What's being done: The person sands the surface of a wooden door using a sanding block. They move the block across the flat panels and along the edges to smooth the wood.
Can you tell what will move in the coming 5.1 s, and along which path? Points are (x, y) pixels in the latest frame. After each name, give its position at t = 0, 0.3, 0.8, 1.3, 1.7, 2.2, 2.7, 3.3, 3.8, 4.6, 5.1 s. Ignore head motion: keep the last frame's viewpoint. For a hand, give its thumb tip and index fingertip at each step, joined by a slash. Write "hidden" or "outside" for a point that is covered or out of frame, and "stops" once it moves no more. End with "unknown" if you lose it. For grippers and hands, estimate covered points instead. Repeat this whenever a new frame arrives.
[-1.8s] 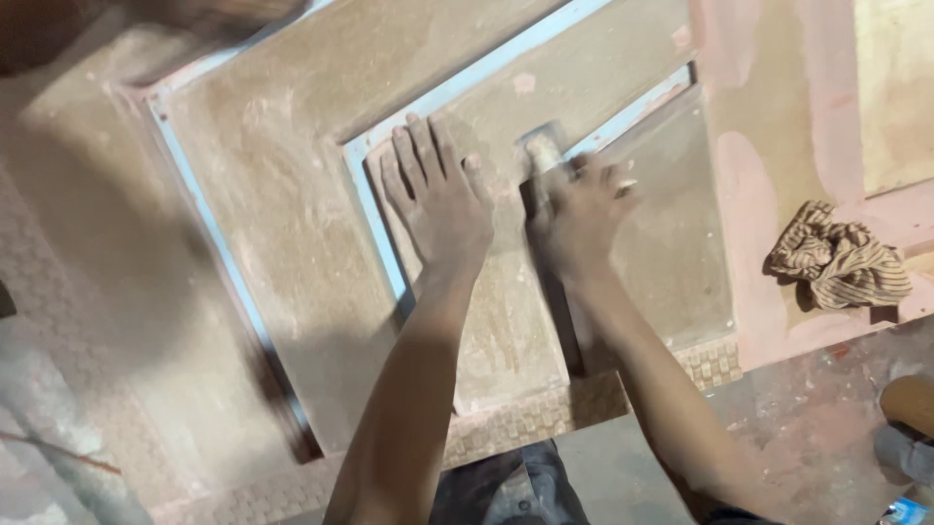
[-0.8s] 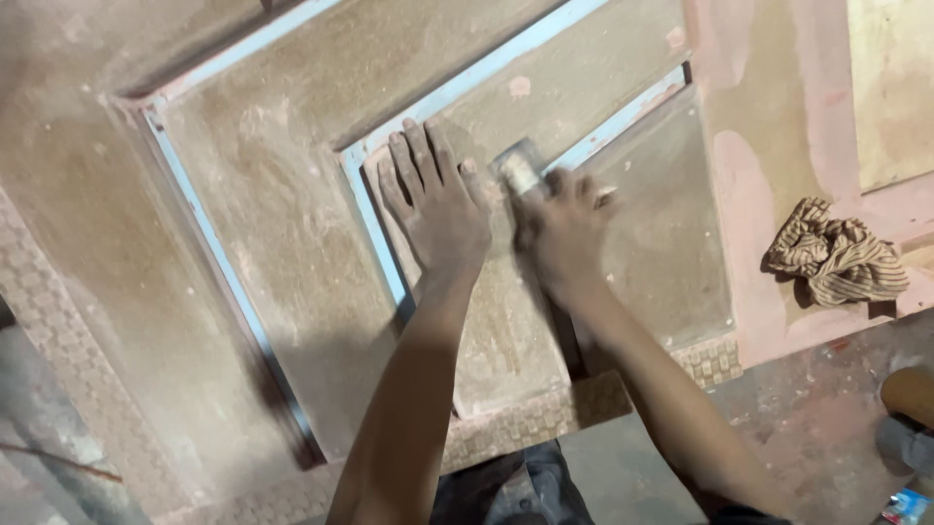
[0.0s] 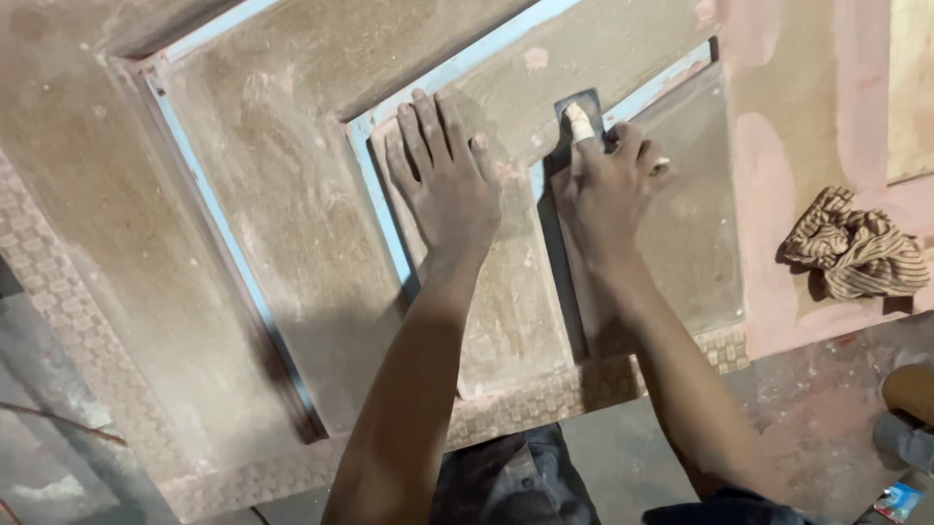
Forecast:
small dark gray sanding block: (581, 121) (566, 137) (592, 63) (541, 73) (575, 45) (589, 34) (594, 22) (572, 82) (604, 60) (601, 60) (602, 33)
left hand: (479, 145)/(440, 97) (478, 146)/(440, 98) (480, 146)/(444, 100) (484, 138)/(447, 93) (484, 142)/(447, 95) (486, 142)/(446, 93) (484, 140)/(444, 92) (508, 131)/(491, 81) (510, 121)/(491, 61) (507, 115)/(489, 56) (508, 109)/(491, 50)
right hand: (558, 176)/(558, 161) (558, 192)/(558, 171) (576, 115)/(576, 99) (559, 112)/(550, 82) (562, 119)/(551, 83) (571, 124)/(568, 88) (570, 119)/(567, 78) (569, 121)/(571, 79) (583, 127)/(576, 83) (580, 118)/(577, 92) (549, 105)/(566, 60)

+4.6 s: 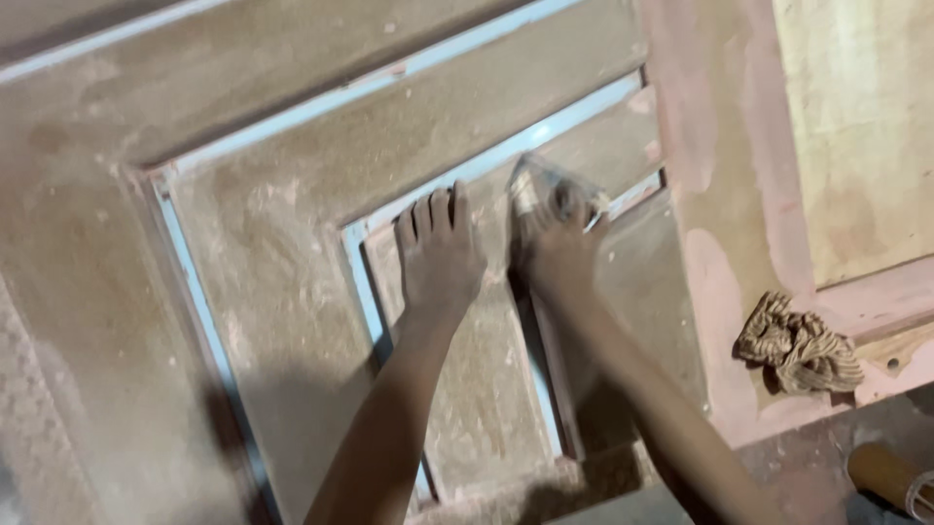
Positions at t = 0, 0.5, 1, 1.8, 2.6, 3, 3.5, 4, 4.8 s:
small dark gray sanding block: (547, 185) (547, 169) (552, 176) (545, 198) (544, 158) (515, 188) (536, 164) (556, 149) (539, 166)
left hand: (473, 230)/(457, 184) (473, 224)/(458, 179) (478, 222)/(460, 181) (478, 213)/(457, 171) stops
right hand: (533, 230)/(530, 209) (508, 222)/(520, 187) (513, 217)/(523, 179) (506, 217)/(515, 179) (526, 204)/(524, 172) (523, 221)/(514, 190) (529, 204)/(524, 189) (540, 200)/(537, 181) (524, 194)/(522, 175)

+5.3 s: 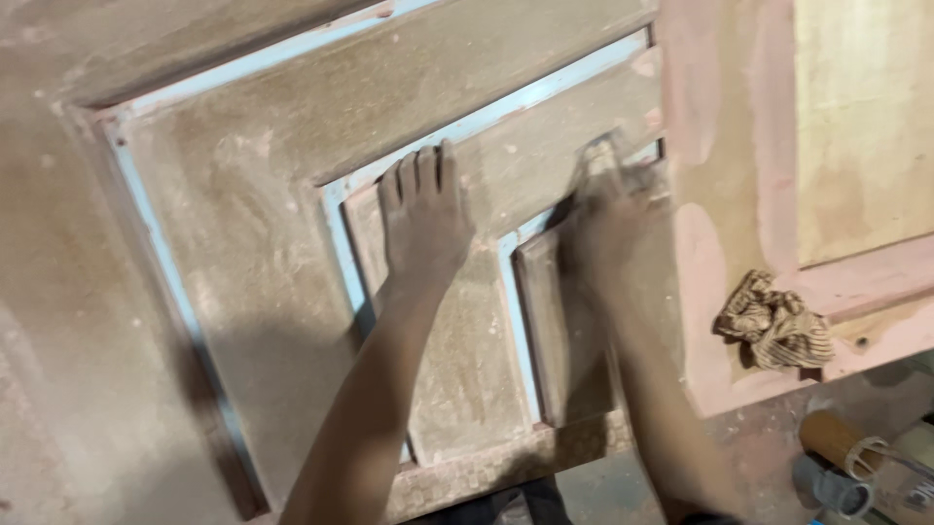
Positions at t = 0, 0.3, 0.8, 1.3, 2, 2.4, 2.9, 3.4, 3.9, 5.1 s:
small dark gray sanding block: (606, 156) (665, 129) (626, 142) (637, 120) (630, 75) (635, 74) (636, 66) (629, 73) (596, 91) (619, 69)
left hand: (464, 191)/(445, 141) (473, 194)/(463, 143) (570, 151)/(574, 94) (574, 142)/(580, 91) (571, 131)/(581, 82) (568, 137)/(578, 87) (563, 139)/(577, 84) (562, 137)/(573, 88) (562, 132)/(583, 73) (620, 102)/(627, 45)
right hand: (594, 196)/(599, 171) (633, 159)/(641, 140) (598, 156)/(613, 124) (604, 142)/(620, 100) (600, 119)/(611, 71) (604, 129)/(612, 90) (607, 126)/(613, 83) (597, 132)/(603, 106) (587, 127)/(594, 91) (696, 90)/(740, 65)

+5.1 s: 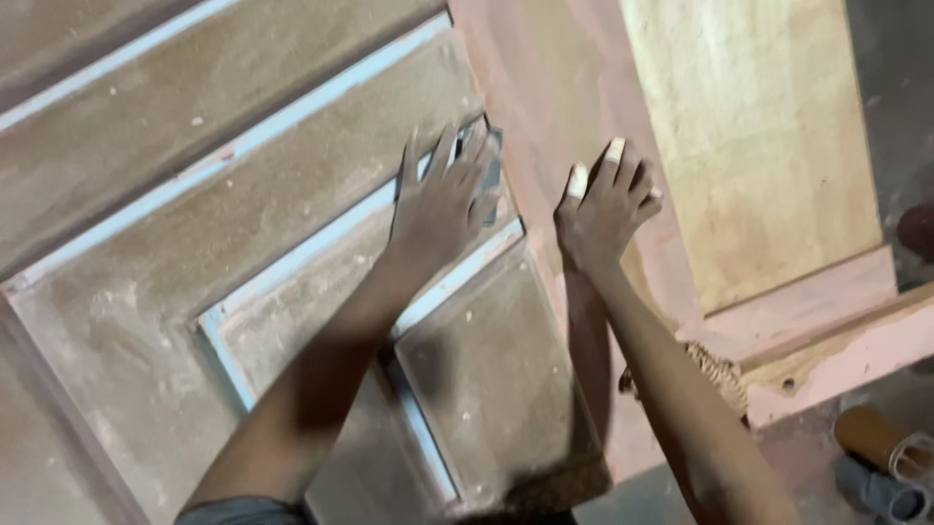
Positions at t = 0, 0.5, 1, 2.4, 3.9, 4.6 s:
small dark gray sanding block: (480, 175) (458, 202) (480, 174) (485, 167) (490, 219) (470, 233)
left hand: (488, 205)/(483, 152) (486, 232)/(474, 171) (494, 217)/(485, 156) (517, 208)/(493, 150) (483, 257)/(500, 207) (499, 273)/(496, 214)

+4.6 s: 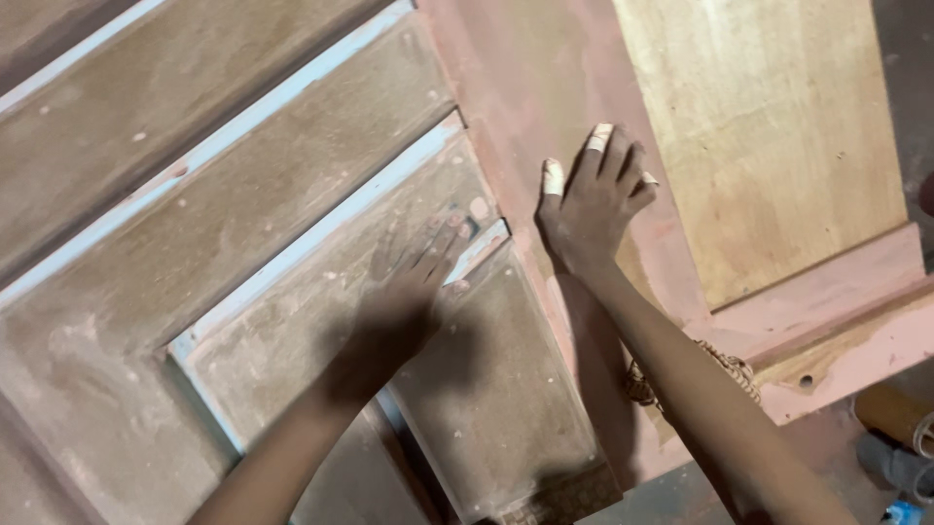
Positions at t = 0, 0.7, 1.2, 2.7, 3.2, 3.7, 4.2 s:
small dark gray sanding block: (445, 236) (443, 245) hidden (476, 217) (465, 210) (460, 235) (480, 222)
left hand: (477, 277)/(472, 216) (476, 289)/(472, 219) (529, 247)/(522, 177) (492, 275)/(488, 205) (495, 273)/(481, 203) (464, 276)/(477, 220) (482, 276)/(494, 221)

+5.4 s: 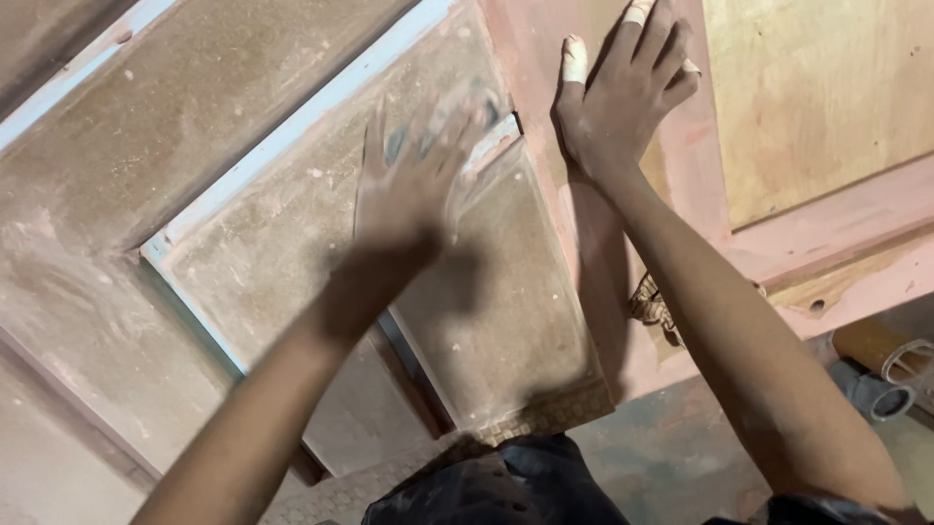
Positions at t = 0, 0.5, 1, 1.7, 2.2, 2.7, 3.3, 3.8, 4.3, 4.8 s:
small dark gray sanding block: (442, 131) (469, 106) (464, 99) (452, 113) (438, 139) (442, 148) (432, 76) (419, 112) (336, 136) (305, 425)
left hand: (472, 163)/(484, 89) (503, 165)/(497, 93) (501, 169)/(500, 85) (502, 170)/(498, 96) (499, 172)/(489, 93) (514, 169)/(491, 92) (503, 131)/(483, 55) (495, 125)/(468, 40) (333, 179)/(335, 109) (299, 421)/(303, 412)
right hand: (572, 48)/(643, 4) (570, 50)/(640, 7) (572, 50)/(642, 7) (571, 53)/(643, 6) (574, 53)/(649, 4) (574, 49)/(648, 2) (573, 52)/(649, 3) (574, 49)/outside (579, 26)/outside (589, 97)/(623, 67)

